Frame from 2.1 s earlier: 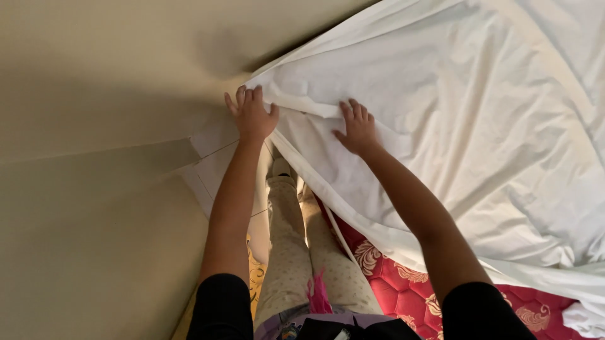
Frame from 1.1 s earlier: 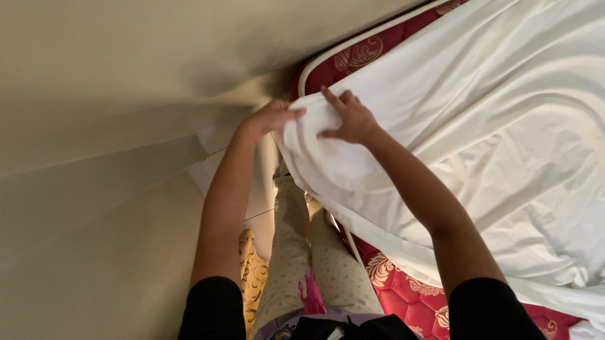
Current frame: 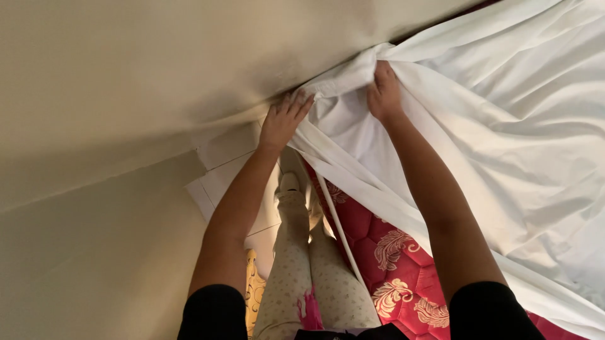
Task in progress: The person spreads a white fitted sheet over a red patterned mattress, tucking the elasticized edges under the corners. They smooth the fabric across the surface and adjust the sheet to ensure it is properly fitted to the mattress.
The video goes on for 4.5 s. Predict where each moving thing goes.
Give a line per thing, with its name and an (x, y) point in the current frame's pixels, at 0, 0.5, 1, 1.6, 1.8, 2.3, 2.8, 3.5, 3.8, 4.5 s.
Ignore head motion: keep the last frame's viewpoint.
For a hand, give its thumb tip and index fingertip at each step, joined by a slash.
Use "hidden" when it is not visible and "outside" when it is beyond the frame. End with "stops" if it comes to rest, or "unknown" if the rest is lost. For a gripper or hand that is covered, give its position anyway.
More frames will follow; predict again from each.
white fitted sheet: (492, 146) (477, 149) (476, 153) (490, 159) (501, 167) (510, 204) (476, 233) (437, 265) (438, 282) (486, 330)
left hand: (294, 114)/(310, 94) (288, 129)/(281, 112) (298, 131)/(284, 121) (292, 170)/(288, 173) (298, 174)/(282, 167) (348, 220)/(354, 215) (313, 234)/(319, 225) (405, 335)/(428, 334) outside/(389, 339) outside
right hand: (370, 76)/(366, 60) (343, 85)/(347, 75) (344, 87)/(348, 81) (377, 208)/(384, 181) (378, 230)/(382, 202) (391, 248)/(388, 232) (465, 304)/(485, 297) outside outside outside

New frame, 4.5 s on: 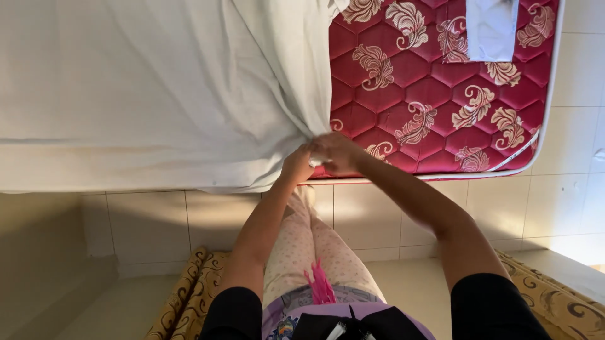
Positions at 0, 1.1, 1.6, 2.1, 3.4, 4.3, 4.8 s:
white fitted sheet: (170, 94) (209, 79) (237, 119) (280, 133) (437, 139) (470, 146) (458, 138)
left hand: (313, 165)/(313, 144) (324, 63)/(295, 36) (360, 118)/(338, 97) (363, 196)/(361, 182) (493, 185)/(485, 169) (518, 189)/(506, 183) (489, 176)/(477, 179)
right hand: (324, 169)/(315, 160) (331, 162)/(336, 160) (366, 116)/(360, 99) (381, 143)/(370, 143) (508, 114)/(493, 114) (543, 130)/(533, 130) (532, 114)/(525, 115)

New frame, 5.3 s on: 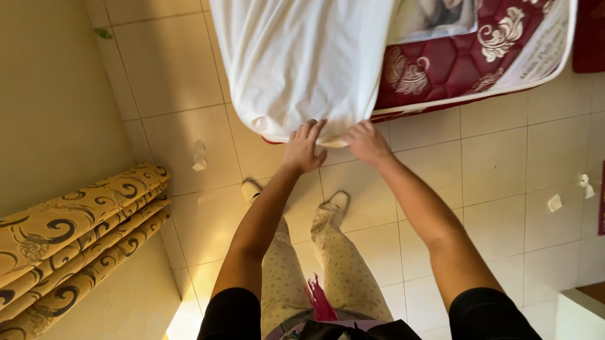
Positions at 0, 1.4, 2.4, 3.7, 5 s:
white fitted sheet: (302, 61) outside (413, 16) (479, 58) outside
left hand: (322, 147)/(322, 122) (449, 80)/(444, 69) (482, 106)/(473, 90) (539, 106)/(544, 84) outside
right hand: (350, 142)/(347, 138) (455, 64)/(456, 45) (558, 21)/(547, 18) (562, 78)/(554, 74) outside

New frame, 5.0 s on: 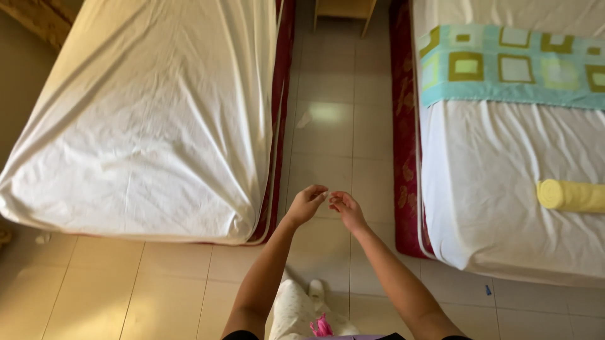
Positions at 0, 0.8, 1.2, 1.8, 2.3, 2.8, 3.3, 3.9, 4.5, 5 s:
white fitted sheet: (156, 118) (156, 118) (156, 118) (156, 118) (156, 118) outside outside outside outside outside
left hand: (324, 194)/(324, 188) (302, 51)/(305, 53) outside outside outside outside outside outside outside outside
right hand: (335, 198)/(331, 194) (359, 66)/(354, 69) (380, 32)/(376, 33) outside outside outside outside outside outside outside

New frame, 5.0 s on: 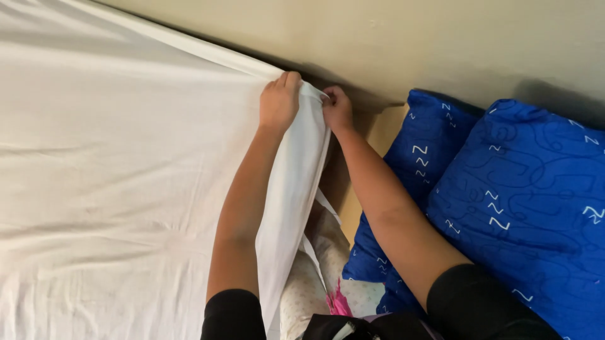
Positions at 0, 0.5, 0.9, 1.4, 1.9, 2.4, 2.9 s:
white fitted sheet: (137, 179) (144, 169) (127, 233) outside outside outside outside
left hand: (297, 82)/(297, 80) (308, 103)/(314, 80) (192, 174)/(159, 165) (167, 267)/(137, 271) outside outside outside
right hand: (324, 96)/(325, 93) (346, 89)/(342, 84) (347, 83)/(339, 83) (272, 98)/(288, 74) (172, 267)/(146, 253) (224, 293)/(208, 282) outside

